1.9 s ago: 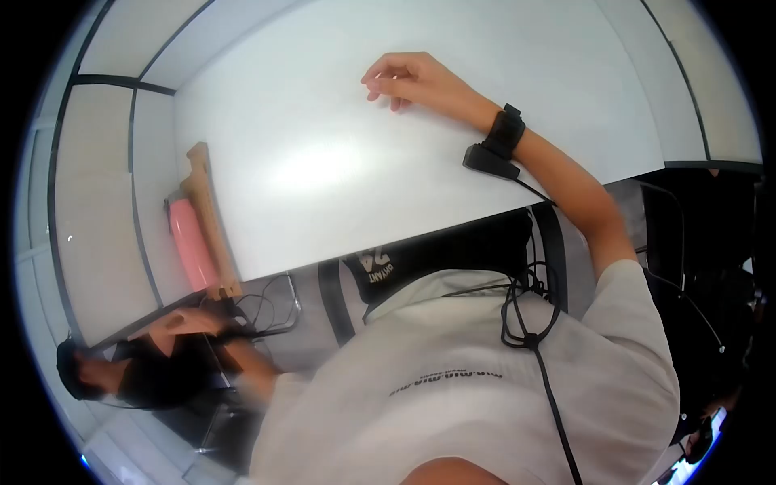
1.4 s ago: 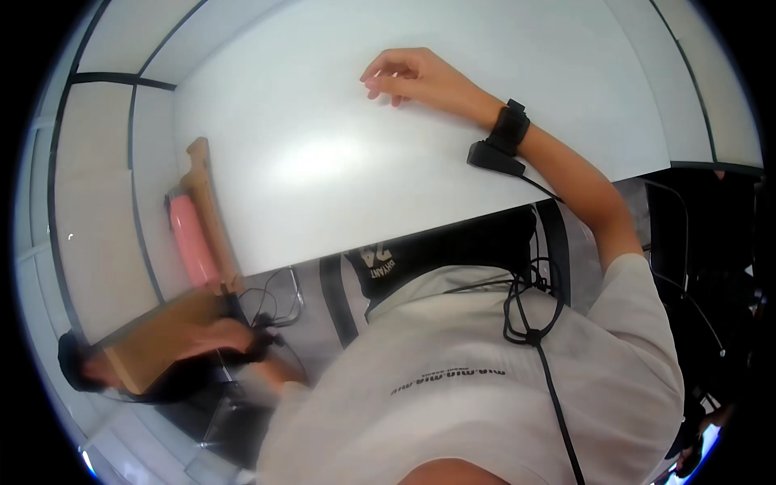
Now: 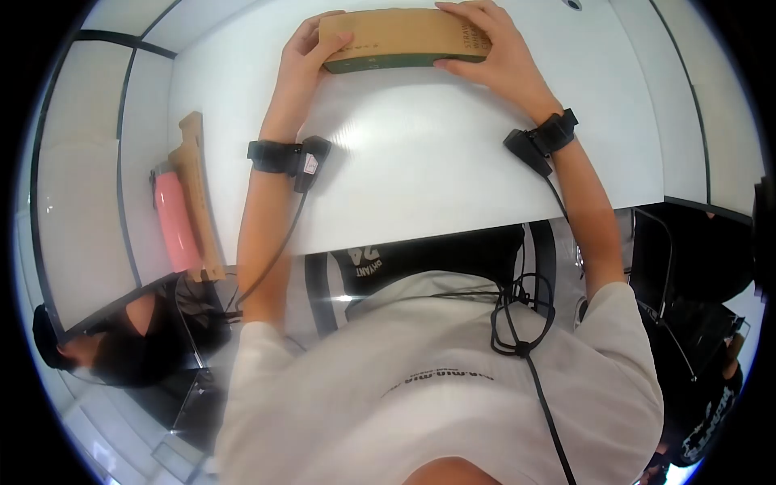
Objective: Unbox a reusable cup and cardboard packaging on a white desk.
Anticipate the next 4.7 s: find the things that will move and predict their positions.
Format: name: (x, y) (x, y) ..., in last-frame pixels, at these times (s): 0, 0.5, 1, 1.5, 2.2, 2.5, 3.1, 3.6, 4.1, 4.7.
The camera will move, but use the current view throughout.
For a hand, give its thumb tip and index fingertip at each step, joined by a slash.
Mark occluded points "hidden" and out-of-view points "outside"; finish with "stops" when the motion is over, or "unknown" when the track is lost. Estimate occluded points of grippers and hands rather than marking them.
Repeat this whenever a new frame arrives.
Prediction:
brown and green cardboard box: (404, 39) (408, 47) (421, 30) (431, 40) (440, 58) (423, 26) (403, 31) (422, 27) (432, 27) (436, 29)
left hand: (344, 28)/(348, 14) (324, 30)/outside (358, 66)/(340, 21) (337, 35)/(348, 27) (355, 34)/(332, 36) (343, 25)/(325, 24) (394, 62)/(358, 9) (400, 72)/(393, 20) (405, 69)/(401, 25) (392, 71)/(404, 30)
right hand: (447, 61)/(446, 4) (465, 64)/(459, 25) (481, 35)/outside (482, 20)/outside (486, 15)/(489, 3) (482, 23)/outside (437, 77)/(431, 27) (439, 62)/(448, 42) (443, 55)/(455, 41) (454, 35)/(464, 15)

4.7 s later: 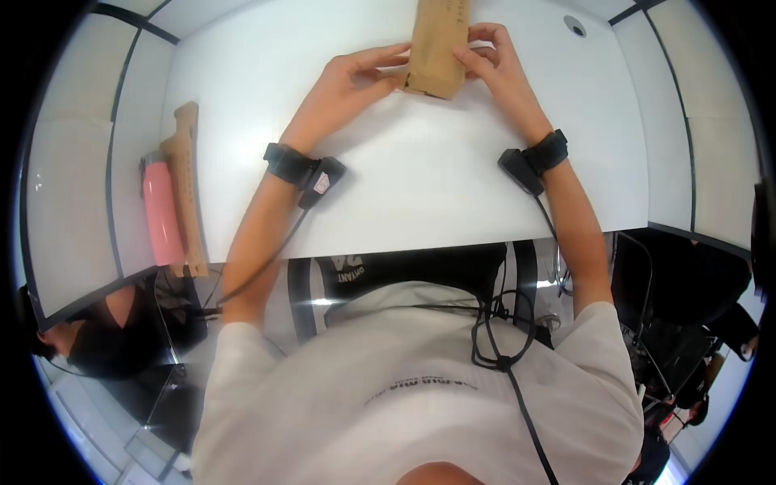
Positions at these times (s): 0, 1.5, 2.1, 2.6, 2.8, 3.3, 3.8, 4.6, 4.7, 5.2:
brown and green cardboard box: (438, 44) (418, 39) (414, 39) (435, 47) (442, 52) (464, 59) (452, 55) (440, 53) (441, 44) (431, 33)
light green bottle with grey lid: hidden hidden hidden hidden hidden hidden hidden hidden (389, 10) (364, 28)
left hand: (390, 82)/(406, 42) (431, 96)/(415, 18) (386, 75)/(401, 22) (424, 96)/(429, 41) (430, 113)/(434, 33) (432, 116)/(430, 30) (416, 98)/(417, 28) (324, 24)/(328, 7) (325, 31)/(327, 8) (363, 61)/(333, 19)
right hand: (455, 51)/(466, 32) (454, 77)/(437, 27) (454, 67)/(439, 29) (458, 48)/(446, 34) (465, 48)/(448, 37) (494, 28)/(455, 34) (471, 43)/(441, 38) (451, 90)/(462, 33) (451, 79)/(473, 21) (472, 55)/(478, 12)

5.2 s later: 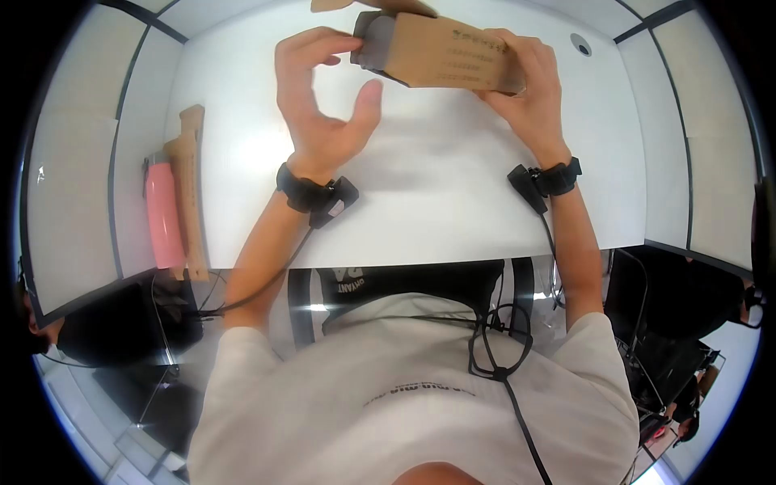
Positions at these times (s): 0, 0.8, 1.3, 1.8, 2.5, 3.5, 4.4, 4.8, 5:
brown and green cardboard box: (446, 53) (442, 53) (436, 60) (433, 56) (432, 68) (454, 98) (478, 77) (471, 80) (468, 78)
light green bottle with grey lid: (378, 42) hidden hidden (355, 50) (295, 42) (416, 106) (454, 76) (439, 75) (436, 71)
left hand: (379, 79)/(353, 35) (379, 58)/(375, 19) (369, 55)/(373, 43) (343, 30)/(355, 35) (219, 44)/(246, 33) (384, 17)/(392, 38) (413, 60)/(394, 50) (436, 81)/(410, 58) (423, 74)/(417, 62)
right hand: (482, 76)/(492, 33) (479, 83)/(486, 38) (471, 92)/(478, 40) (465, 94)/(477, 41) (464, 101)/(496, 57) (452, 92)/(433, 75) (468, 81)/(454, 55) (466, 77)/(454, 57) (462, 75)/(451, 57)

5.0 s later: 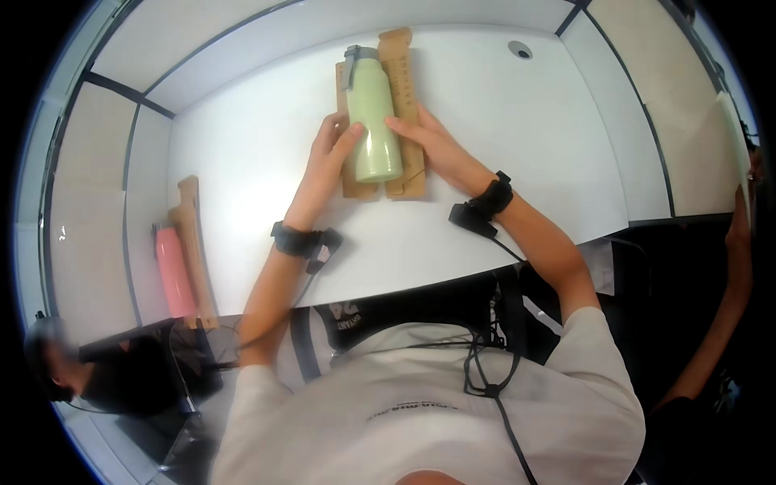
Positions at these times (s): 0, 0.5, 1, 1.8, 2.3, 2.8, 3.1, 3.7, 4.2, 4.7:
brown and green cardboard box: (403, 115) (397, 113) (398, 115) (398, 118) (398, 117) (400, 118) (401, 120) (394, 119) (378, 128) (321, 144)
light green bottle with grey lid: (372, 116) (362, 117) (365, 125) (371, 124) (369, 123) (371, 124) (373, 125) (365, 126) (348, 136) (296, 148)
left hand: (358, 123)/(358, 111) (352, 121)/(348, 110) (375, 136)/(349, 113) (358, 128)/(352, 115) (363, 125)/(351, 120) (370, 128)/(356, 129) (368, 130)/(357, 128) (364, 129)/(350, 123) (361, 141)/(334, 128) (305, 153)/(281, 147)
right hand: (390, 115)/(387, 99) (389, 119)/(388, 97) (384, 123)/(386, 97) (384, 120)/(387, 101) (387, 114)/(385, 101) (391, 113)/(387, 99) (391, 114)/(387, 101) (383, 120)/(381, 105) (383, 127)/(382, 110) (387, 125)/(382, 114)

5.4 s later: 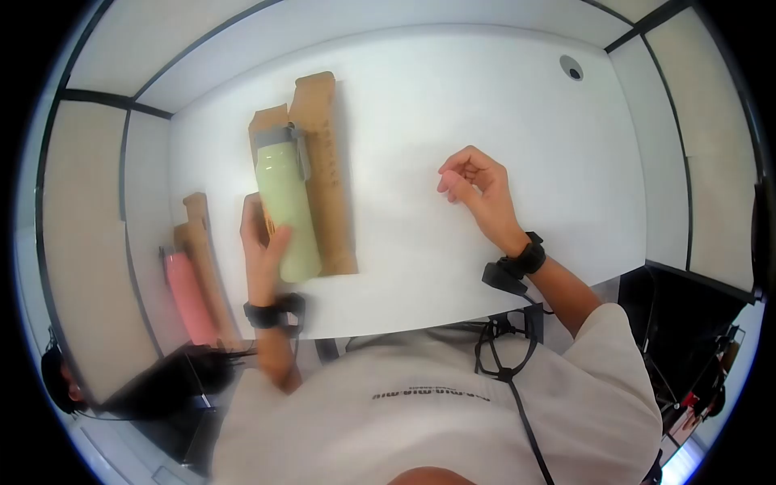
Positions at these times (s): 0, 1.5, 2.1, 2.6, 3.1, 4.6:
brown and green cardboard box: (323, 179) (326, 200) stops
right hand: (443, 173)/(445, 175) (436, 167)/(435, 174) stops

